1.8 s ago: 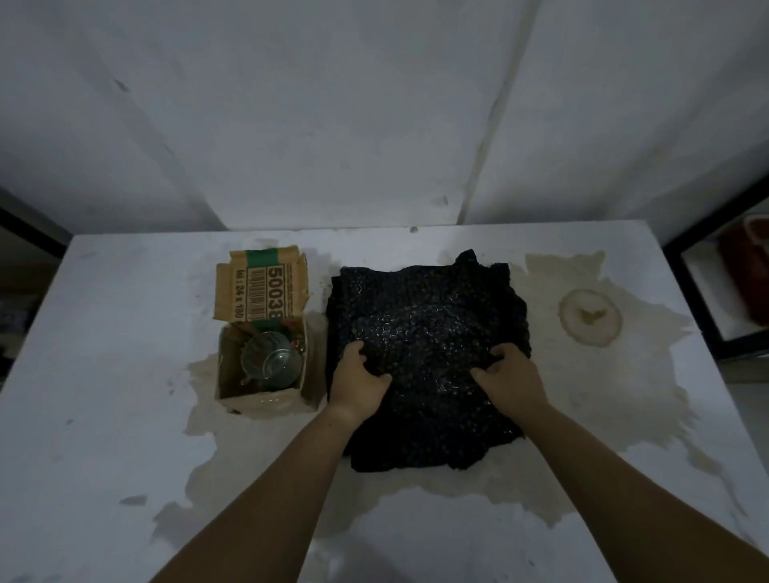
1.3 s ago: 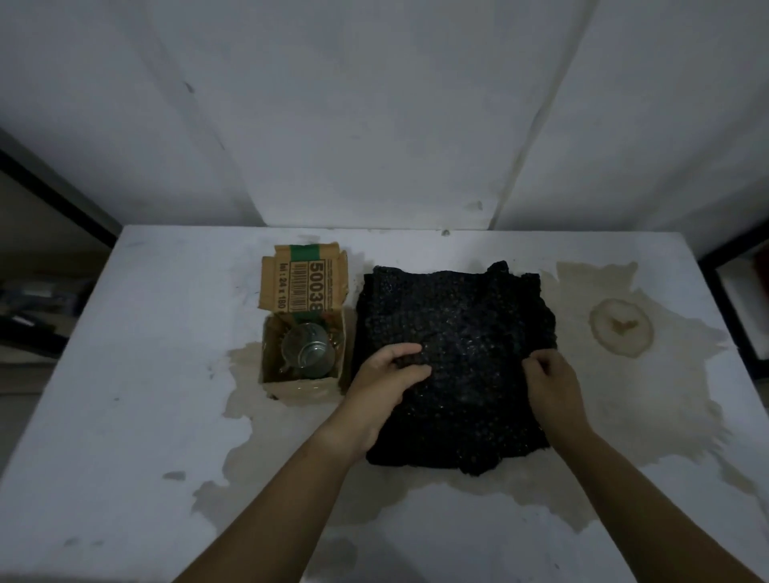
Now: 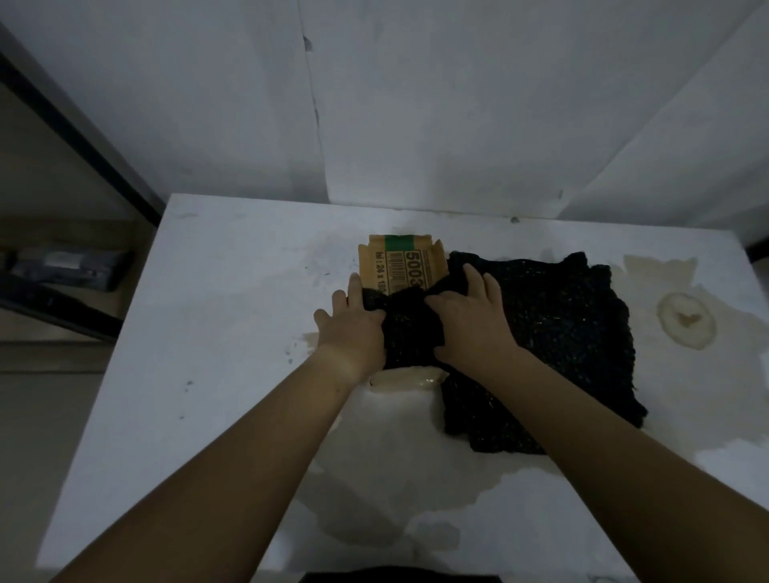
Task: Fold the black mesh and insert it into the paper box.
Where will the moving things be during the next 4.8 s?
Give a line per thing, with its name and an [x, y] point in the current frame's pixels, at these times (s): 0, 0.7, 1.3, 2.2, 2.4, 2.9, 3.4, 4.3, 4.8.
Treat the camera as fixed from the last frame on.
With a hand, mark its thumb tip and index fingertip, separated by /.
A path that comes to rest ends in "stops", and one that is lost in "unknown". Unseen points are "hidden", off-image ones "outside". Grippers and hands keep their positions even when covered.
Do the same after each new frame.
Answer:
left hand: [377, 349]/[382, 320] [380, 357]/[387, 299] [400, 356]/[388, 320] [379, 345]/[380, 304] [379, 355]/[374, 324] [403, 358]/[399, 303] [401, 349]/[393, 316] [405, 353]/[397, 311] [416, 379]/[402, 309]
right hand: [437, 343]/[428, 301] [435, 351]/[420, 311] [415, 343]/[413, 302] [434, 349]/[430, 308] [444, 351]/[436, 342] [423, 355]/[416, 309] [420, 358]/[418, 319] [445, 349]/[425, 350] [420, 382]/[422, 385]

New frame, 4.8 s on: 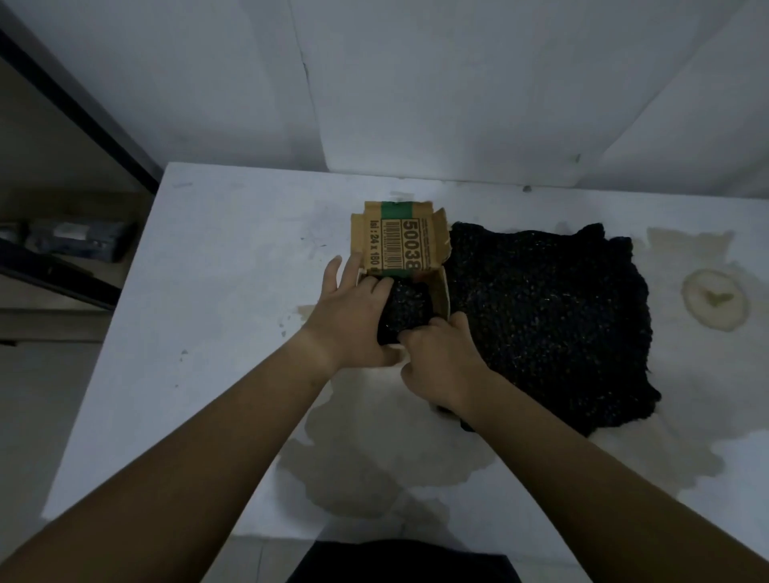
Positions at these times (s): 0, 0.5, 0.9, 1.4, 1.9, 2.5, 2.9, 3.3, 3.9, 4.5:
black mesh sheet: [406, 309] [417, 316] [427, 307] [427, 307] [427, 307] [427, 307] [427, 307] hidden hidden hidden
black mesh sheet: [548, 325] [548, 325] [548, 325] [555, 334] [566, 337] [590, 332] [624, 325] [461, 295] [398, 301] [390, 300]
left hand: [404, 354]/[393, 282] [414, 358]/[400, 288] [481, 364]/[466, 344] [500, 360]/[487, 339] [516, 325]/[497, 330] [514, 326]/[486, 308] [526, 290]/[530, 299] [340, 269]/[323, 241] [388, 335]/[369, 274] [382, 326]/[366, 269]
right hand: [409, 358]/[410, 361] [509, 359]/[500, 340] [566, 349]/[575, 323] [583, 351]/[596, 329] [585, 346]/[631, 316] [674, 322]/[657, 311] [731, 302]/[725, 284] [566, 266]/[577, 222] [434, 332]/[442, 282] [408, 324]/[419, 302]

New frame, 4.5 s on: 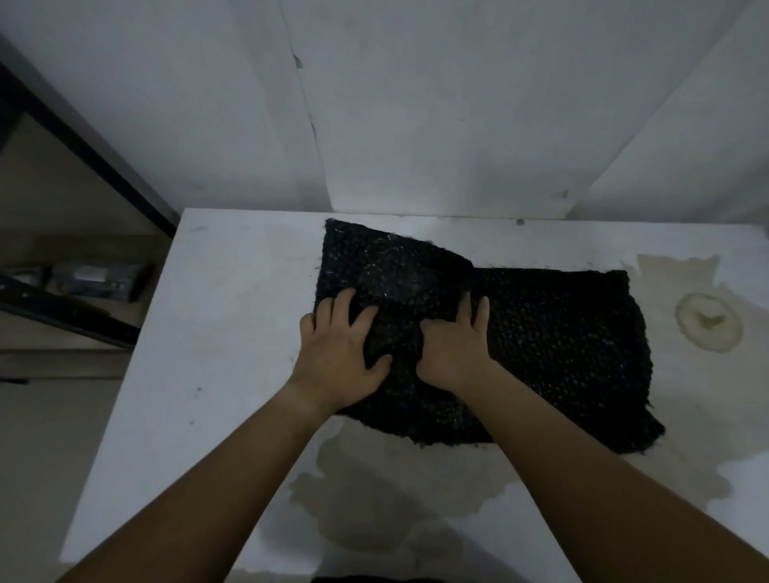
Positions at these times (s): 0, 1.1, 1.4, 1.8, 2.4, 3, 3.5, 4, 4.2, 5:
left hand: [390, 360]/[373, 305] [394, 349]/[381, 304] [367, 357]/[371, 320] [372, 344]/[382, 333] [399, 359]/[384, 335] [402, 356]/[383, 337] [399, 339]/[385, 324] [354, 371]/[362, 361] [387, 390]/[383, 387] [384, 391]/[374, 377]
right hand: [414, 356]/[424, 334] [428, 335]/[426, 300] [421, 356]/[421, 331] [414, 355]/[415, 318] [434, 374]/[425, 354] [439, 398]/[436, 377] [426, 397]/[428, 379] [444, 405]/[432, 371] [430, 400]/[424, 369] [420, 385]/[426, 369]

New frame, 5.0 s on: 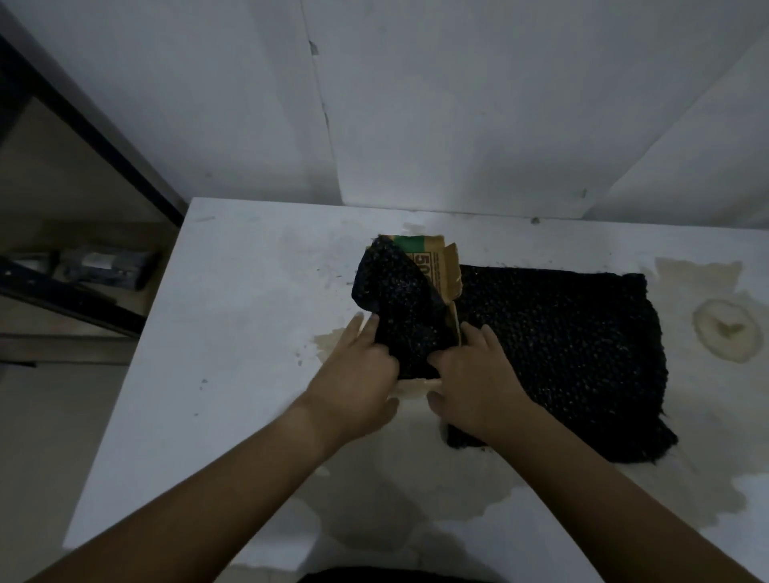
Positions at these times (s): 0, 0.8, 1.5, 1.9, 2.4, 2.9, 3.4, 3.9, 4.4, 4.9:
black mesh sheet: [411, 321] [412, 318] [410, 327] [414, 341] [399, 338] [407, 343] [415, 345] [414, 346] [412, 345] [411, 339]
left hand: [392, 391]/[381, 377] [402, 373]/[395, 340] [380, 361]/[394, 320] [394, 364]/[404, 325] [386, 366]/[397, 311] [391, 363]/[391, 329] [384, 352]/[394, 332] [396, 411]/[373, 361] [376, 379]/[373, 372] [367, 370]/[373, 364]
right hand: [429, 387]/[435, 370] [438, 387]/[441, 348] [405, 374]/[425, 334] [425, 349]/[424, 308] [413, 350]/[407, 305] [407, 359]/[398, 319] [428, 363]/[432, 334] [447, 366]/[441, 351] [442, 388]/[451, 379] [439, 373]/[447, 368]

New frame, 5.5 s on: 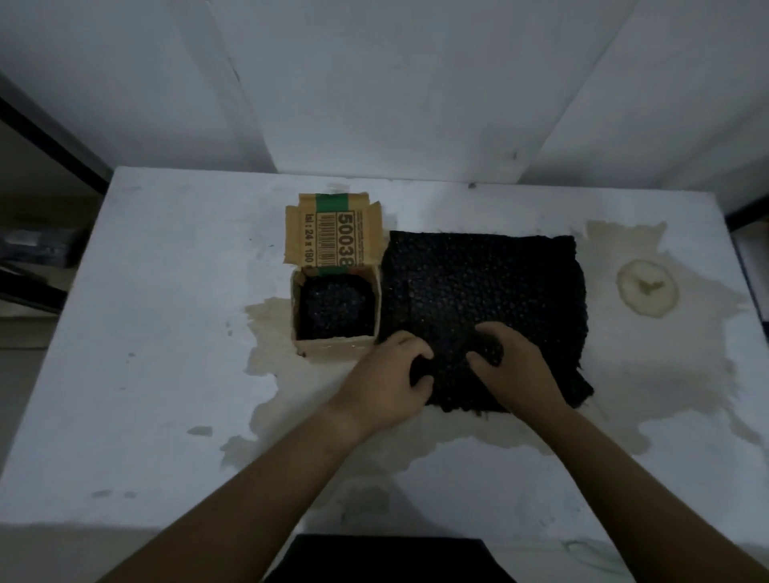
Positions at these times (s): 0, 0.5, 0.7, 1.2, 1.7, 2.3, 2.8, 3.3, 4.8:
black mesh sheet: [481, 319] [488, 323] [490, 323] [495, 321] [374, 277] [323, 289] [319, 288] [321, 288] [334, 298]
left hand: [431, 376]/[433, 358] [440, 339]/[432, 330] [447, 342]/[438, 330] [473, 320]/[448, 305] [277, 279]/[275, 260] [299, 319]/[289, 262] [303, 314]/[303, 260] [302, 325]/[312, 273] [319, 317]/[317, 287]
right hand: [467, 355]/[476, 327] [522, 341]/[547, 311] [524, 338]/[558, 305] [555, 309]/[562, 314] [447, 294]/[466, 260] [356, 314]/[358, 267] [342, 319]/[347, 286] [333, 319]/[340, 272] [355, 352]/[360, 342]

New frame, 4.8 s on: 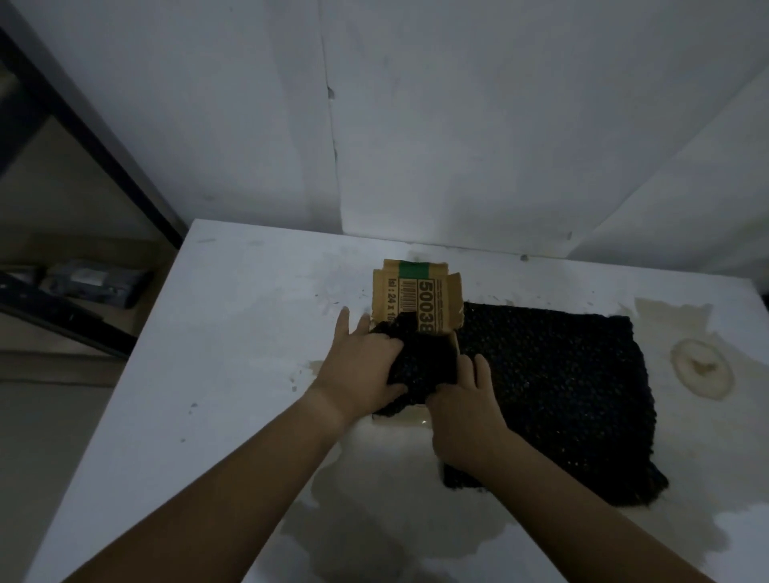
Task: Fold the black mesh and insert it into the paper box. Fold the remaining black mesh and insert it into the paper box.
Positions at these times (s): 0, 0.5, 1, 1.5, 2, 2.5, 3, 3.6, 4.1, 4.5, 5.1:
left hand: [406, 383]/[401, 352] [373, 428]/[393, 398] [363, 447]/[387, 410] [406, 406]/[410, 349] [387, 408]/[389, 356] [428, 402]/[406, 334] [376, 386]/[381, 364] [381, 392]/[385, 360] [386, 369]/[396, 353] [388, 378]/[389, 358] [512, 474]/[505, 454]
right hand: [438, 421]/[438, 410] [434, 430]/[438, 416] [432, 401]/[435, 355] [403, 395]/[411, 335] [417, 405]/[427, 342] [409, 392]/[404, 332] [438, 396]/[424, 345] [428, 394]/[431, 356] [433, 397]/[440, 359] [438, 387]/[435, 357] [575, 442]/[584, 401]

